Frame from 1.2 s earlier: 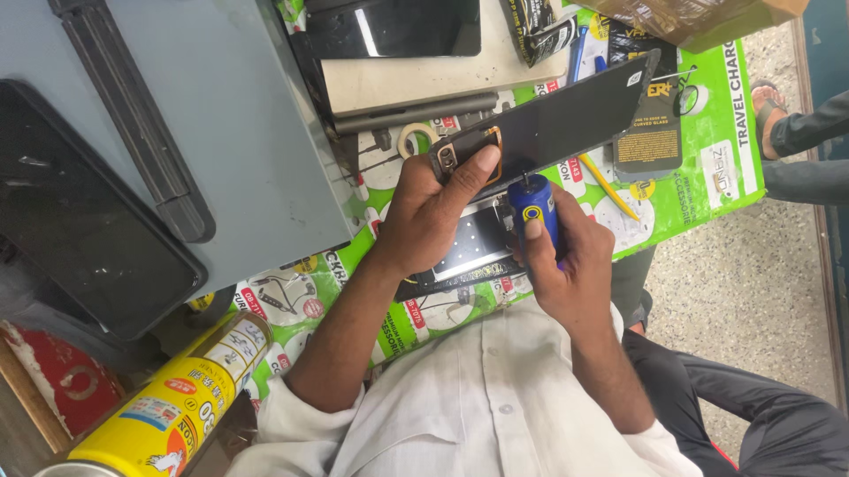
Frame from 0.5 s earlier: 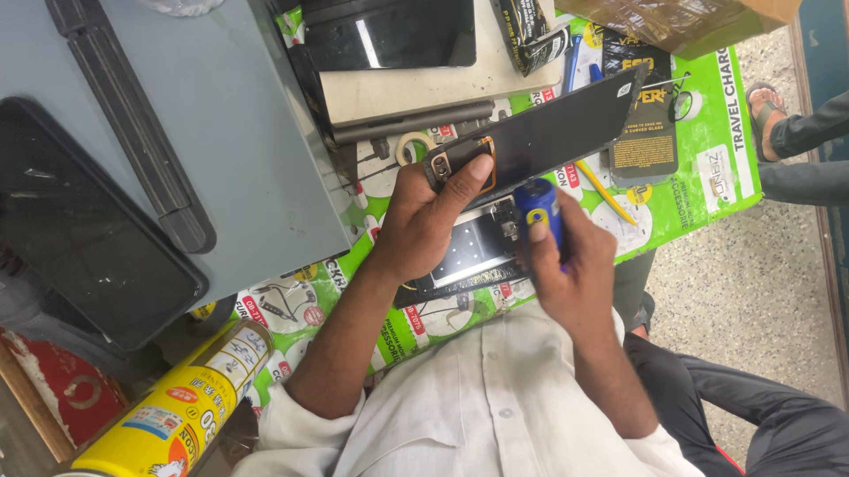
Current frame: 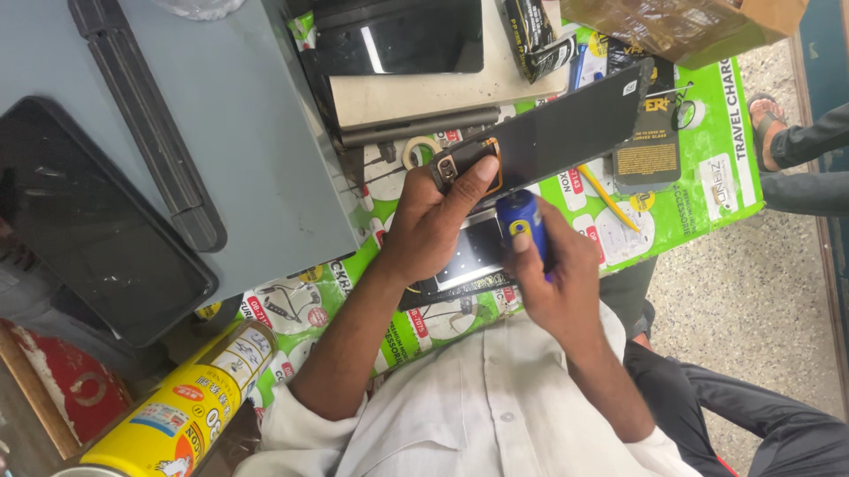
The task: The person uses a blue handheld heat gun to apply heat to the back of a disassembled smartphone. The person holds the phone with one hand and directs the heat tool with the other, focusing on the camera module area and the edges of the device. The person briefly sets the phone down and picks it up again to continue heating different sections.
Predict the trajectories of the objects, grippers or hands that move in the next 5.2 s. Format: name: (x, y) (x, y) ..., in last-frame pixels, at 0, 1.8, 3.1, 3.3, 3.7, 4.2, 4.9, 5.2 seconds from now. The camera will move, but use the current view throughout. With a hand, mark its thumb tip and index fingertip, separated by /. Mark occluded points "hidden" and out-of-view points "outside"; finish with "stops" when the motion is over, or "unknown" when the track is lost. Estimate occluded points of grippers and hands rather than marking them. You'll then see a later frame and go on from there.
black phone display panel: (544, 138) (546, 155) stops
blue handheld electric tool: (523, 236) (462, 160) (484, 193) (499, 202) (492, 185) (520, 195) (524, 191) (520, 188)
blue-handled cutting pliers: hidden hidden (520, 209) (550, 208) (589, 206) (602, 194) (594, 199) (585, 197)
black angled cleaning brush: hidden outside (489, 82) stops
left hand: (485, 168)/(500, 185) (509, 169)/(490, 145) (514, 238)/(514, 210) (532, 218)/(495, 168) (532, 190)/(494, 139) (535, 213)/(523, 152) (538, 209)/(536, 136) (527, 207)/(529, 135)
right hand: (519, 233)/(519, 198) outside (498, 262)/(494, 220) (491, 230)/(491, 155) (550, 231)/(561, 188) (590, 229)/(599, 193) (598, 219)/(600, 190) (591, 216)/(591, 191)

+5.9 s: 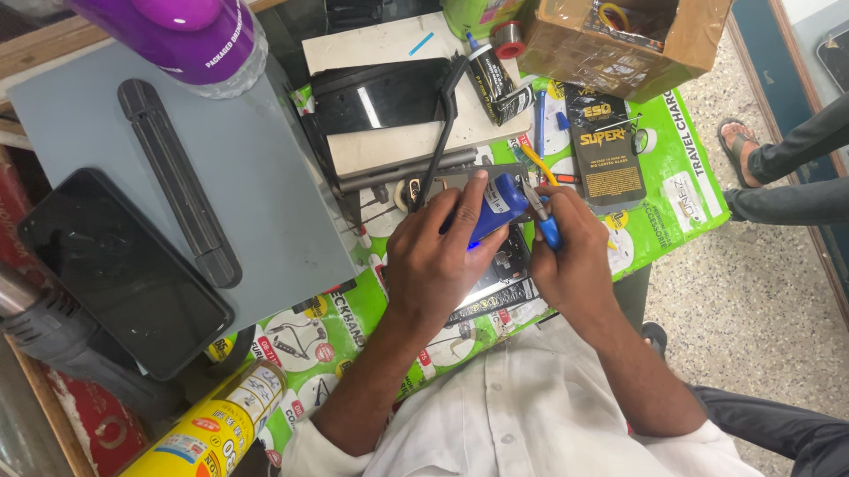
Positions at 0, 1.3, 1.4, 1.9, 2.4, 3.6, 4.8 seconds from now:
blue handheld electric tool: (487, 211) (496, 215) (497, 215) (499, 220) (497, 219) (498, 218) (517, 232)
blue-handled cutting pliers: (544, 217) (570, 220) (571, 220) (565, 221) (557, 223) (579, 213) (603, 241)
left hand: (501, 228)/(481, 171) (505, 233)/(499, 173) (506, 234)/(499, 172) (513, 235)/(500, 177) (509, 238)/(498, 176) (521, 232)/(519, 184) (536, 252)/(535, 194)
right hand: (545, 233)/(541, 211) (573, 250)/(576, 191) (574, 250)/(578, 188) (579, 251)/(554, 195) (573, 254)/(546, 200) (569, 256)/(562, 185) (629, 277)/(572, 187)

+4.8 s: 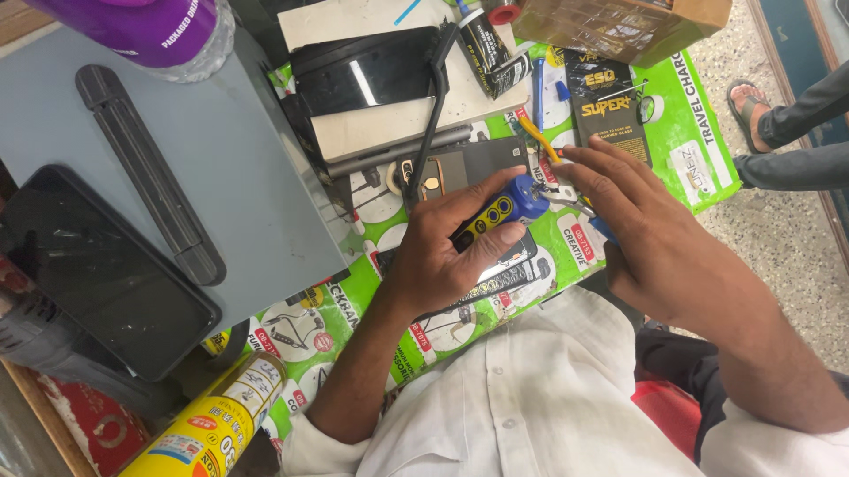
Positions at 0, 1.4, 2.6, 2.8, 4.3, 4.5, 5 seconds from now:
black phone display panel: (471, 168) (471, 168) (471, 168) (471, 168) (459, 183) (468, 190) (458, 136)
blue handheld electric tool: (501, 212) (501, 209) (498, 249) (488, 239) (578, 184) (594, 181) (575, 212)
blue-handled cutting pliers: (592, 217) (563, 202) (640, 166) (631, 136) (557, 140) (562, 143) (566, 149)
black angled cleaning brush: (434, 114) (434, 114) (434, 114) (434, 114) (455, 129) (487, 110) (469, 103)
left hand: (521, 232)/(519, 171) (517, 213)/(527, 179) (499, 204)/(529, 240) (484, 194)/(520, 212) (447, 212)/(355, 126) (445, 198)/(408, 140) (406, 166)/(400, 138)
right hand: (620, 254)/(557, 162) (553, 235)/(543, 178) (584, 178)/(603, 161) (603, 134)/(616, 121) (569, 189)/(569, 158) (584, 182)/(582, 153) (599, 204)/(554, 187)

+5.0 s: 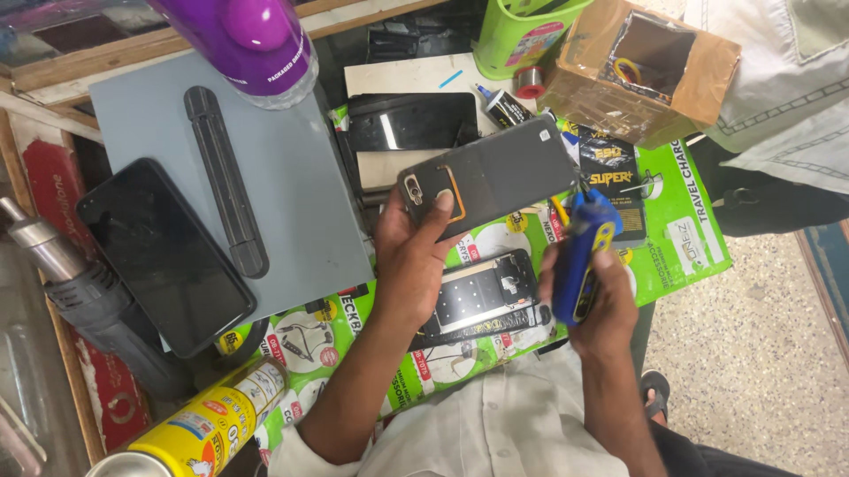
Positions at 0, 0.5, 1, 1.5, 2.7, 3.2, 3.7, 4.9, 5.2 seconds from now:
black phone display panel: (488, 178) (508, 179) (514, 179) (511, 175) (516, 176) (515, 177) (519, 177) stops
blue handheld electric tool: (584, 257) (502, 305) (501, 302) (501, 300) (508, 297) (512, 294) (509, 299) (508, 301) (517, 293)
black angled cleaning brush: (501, 153) (484, 144) stops
left hand: (441, 197)/(438, 174) (465, 207)/(477, 180) (470, 213)/(497, 202) (469, 214)/(491, 198) (476, 217)/(496, 199) (476, 218)/(497, 201) (477, 220)/(498, 202) (480, 221)/(499, 200) (484, 222)/(500, 195)
right hand: (606, 251)/(567, 234) (503, 295)/(482, 282) (494, 295)/(482, 292) (490, 290)/(485, 296) (498, 286)/(490, 294) (503, 283)/(495, 288) (501, 289)/(494, 291) (500, 293)/(494, 281) (511, 284)/(503, 278)

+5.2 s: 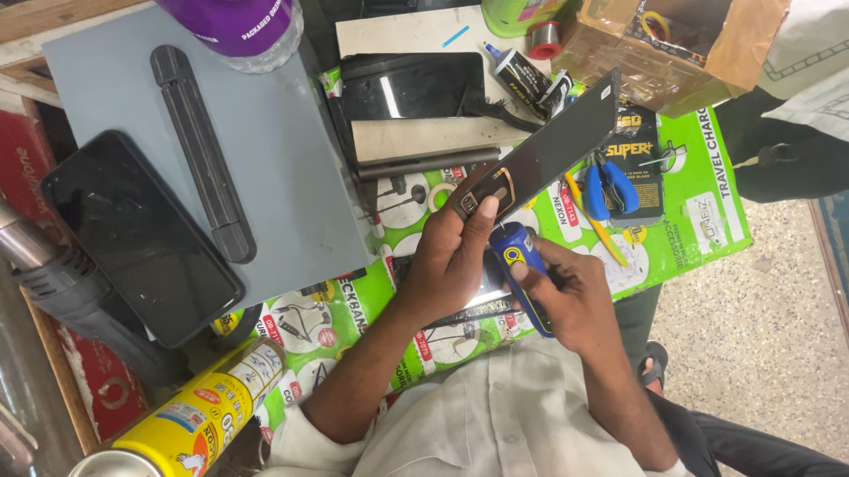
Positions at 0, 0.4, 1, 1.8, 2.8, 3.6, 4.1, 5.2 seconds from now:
black phone display panel: (540, 154) (540, 154) (540, 155) (532, 159) (538, 160) (550, 164) (553, 167) (547, 163)
blue handheld electric tool: (524, 277) (521, 281) (526, 276) (541, 270) (517, 282) (522, 277) stops
left hand: (493, 204)/(511, 173) (493, 205)/(511, 176) (493, 206)/(510, 175) (493, 206)/(516, 186) (487, 198)/(495, 151) (496, 206)/(507, 160) (496, 208)/(512, 168) (492, 207)/(504, 169)
right hand: (518, 268)/(509, 260) (515, 272)/(506, 256) (522, 267)/(511, 264) (534, 260)/(522, 260) (512, 277)/(499, 275) (517, 270)/(501, 266) (520, 271)/(504, 269) (517, 267)/(502, 258)

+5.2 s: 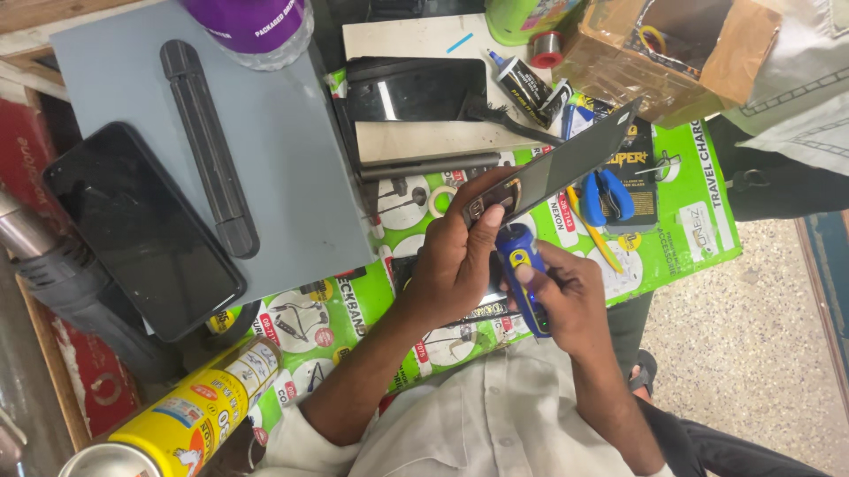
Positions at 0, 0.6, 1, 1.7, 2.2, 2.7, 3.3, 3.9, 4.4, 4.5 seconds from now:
right hand: (518, 272)/(502, 263) (521, 272)/(503, 266) (521, 275)/(504, 268) (518, 279)/(501, 273) (527, 274)/(512, 266) (527, 271)/(515, 260) (514, 276)/(510, 252) (515, 270)/(518, 245) stops

